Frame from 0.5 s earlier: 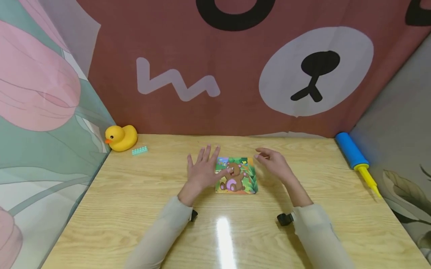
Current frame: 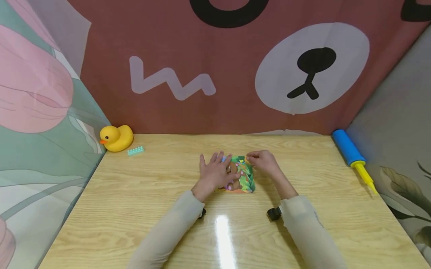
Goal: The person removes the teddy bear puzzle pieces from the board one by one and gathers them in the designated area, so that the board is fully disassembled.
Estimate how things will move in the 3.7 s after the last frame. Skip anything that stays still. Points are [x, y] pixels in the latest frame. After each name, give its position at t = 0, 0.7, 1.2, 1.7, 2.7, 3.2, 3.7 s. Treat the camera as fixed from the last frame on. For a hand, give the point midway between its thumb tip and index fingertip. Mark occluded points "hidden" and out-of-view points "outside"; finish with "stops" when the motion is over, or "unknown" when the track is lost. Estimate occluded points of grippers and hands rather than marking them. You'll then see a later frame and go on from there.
green and orange corner puzzle piece with yellow butterfly: [244, 162] [244, 162] [244, 162] [242, 162] [261, 161] [275, 161] [289, 163]
right hand: [249, 156] [249, 159] [251, 158] [248, 157] [268, 155] [283, 155] [296, 158]

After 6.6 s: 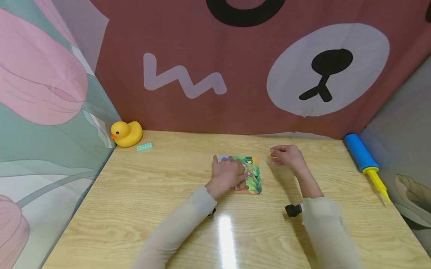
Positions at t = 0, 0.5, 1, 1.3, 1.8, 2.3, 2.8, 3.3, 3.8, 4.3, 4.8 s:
edge puzzle piece with bear's forehead and green leaves: [239, 159] [239, 159] [239, 159] [239, 159] [239, 161] [238, 161] [237, 161] [237, 160] [242, 158] [258, 159] [274, 161]
left hand: [247, 169] [238, 166] stops
right hand: [274, 149] [256, 155] [250, 158] [248, 160] [247, 161] [247, 159] [246, 158] [245, 158] [251, 155] [267, 154] [285, 156]

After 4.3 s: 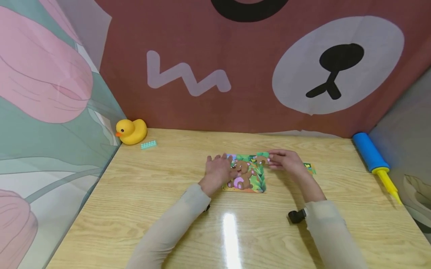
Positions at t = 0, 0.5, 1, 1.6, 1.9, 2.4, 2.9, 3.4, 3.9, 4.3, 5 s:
edge puzzle piece with bear's forehead and green leaves: [262, 158] [278, 160] [291, 164] stops
right hand: [272, 153] [290, 156] [304, 161] [305, 163] [306, 162] [305, 161] [306, 160] [293, 156] [261, 154] [244, 158] [238, 162]

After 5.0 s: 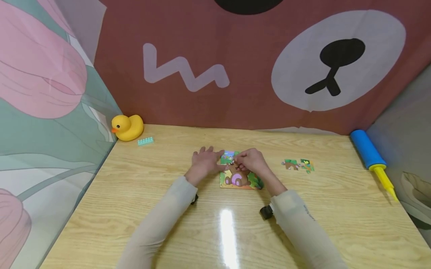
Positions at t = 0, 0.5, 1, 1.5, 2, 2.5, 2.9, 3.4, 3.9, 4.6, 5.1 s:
corner puzzle piece with blue sky and greenery: [228, 158] [228, 157] [230, 155] [247, 149] [262, 147] [274, 154] [274, 157] [275, 160] stops
right hand: [237, 159] [236, 158] [239, 157] [254, 151] [269, 148] [281, 154] [284, 156] [284, 158] [285, 158] [288, 157] [280, 156]

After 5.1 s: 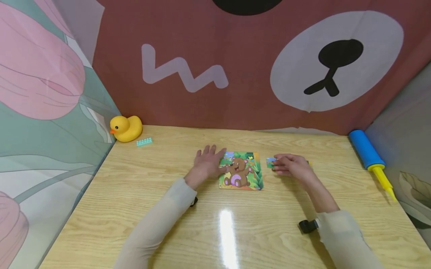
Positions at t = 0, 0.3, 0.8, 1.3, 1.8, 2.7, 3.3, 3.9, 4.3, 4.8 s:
edge puzzle piece with bear's paw and leaves: [253, 170] [253, 170] [253, 170] [253, 170] [253, 170] [252, 168] [251, 168] [253, 169] [259, 167] [278, 169]
left hand: [230, 159] [241, 167] [247, 169] [245, 168] [245, 167] [246, 169] [248, 170] unknown
right hand: [279, 156] [271, 157] [258, 161] [258, 163] [257, 164] [260, 164] [259, 164] [260, 162] [267, 161] [285, 164]

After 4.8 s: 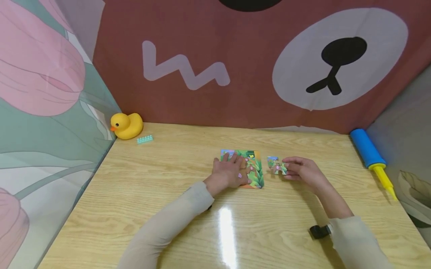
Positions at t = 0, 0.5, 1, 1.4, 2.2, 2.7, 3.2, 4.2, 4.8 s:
edge puzzle piece with bear's paw and leaves: [279, 168] [299, 174] [309, 180] stops
left hand: [249, 169] [249, 169] [249, 169] [249, 170] [249, 170] [249, 169] [248, 168] [237, 165] unknown
right hand: [287, 163] [307, 170] [316, 175] [318, 175] [324, 171] [321, 165] [289, 152] [248, 157] [246, 157]

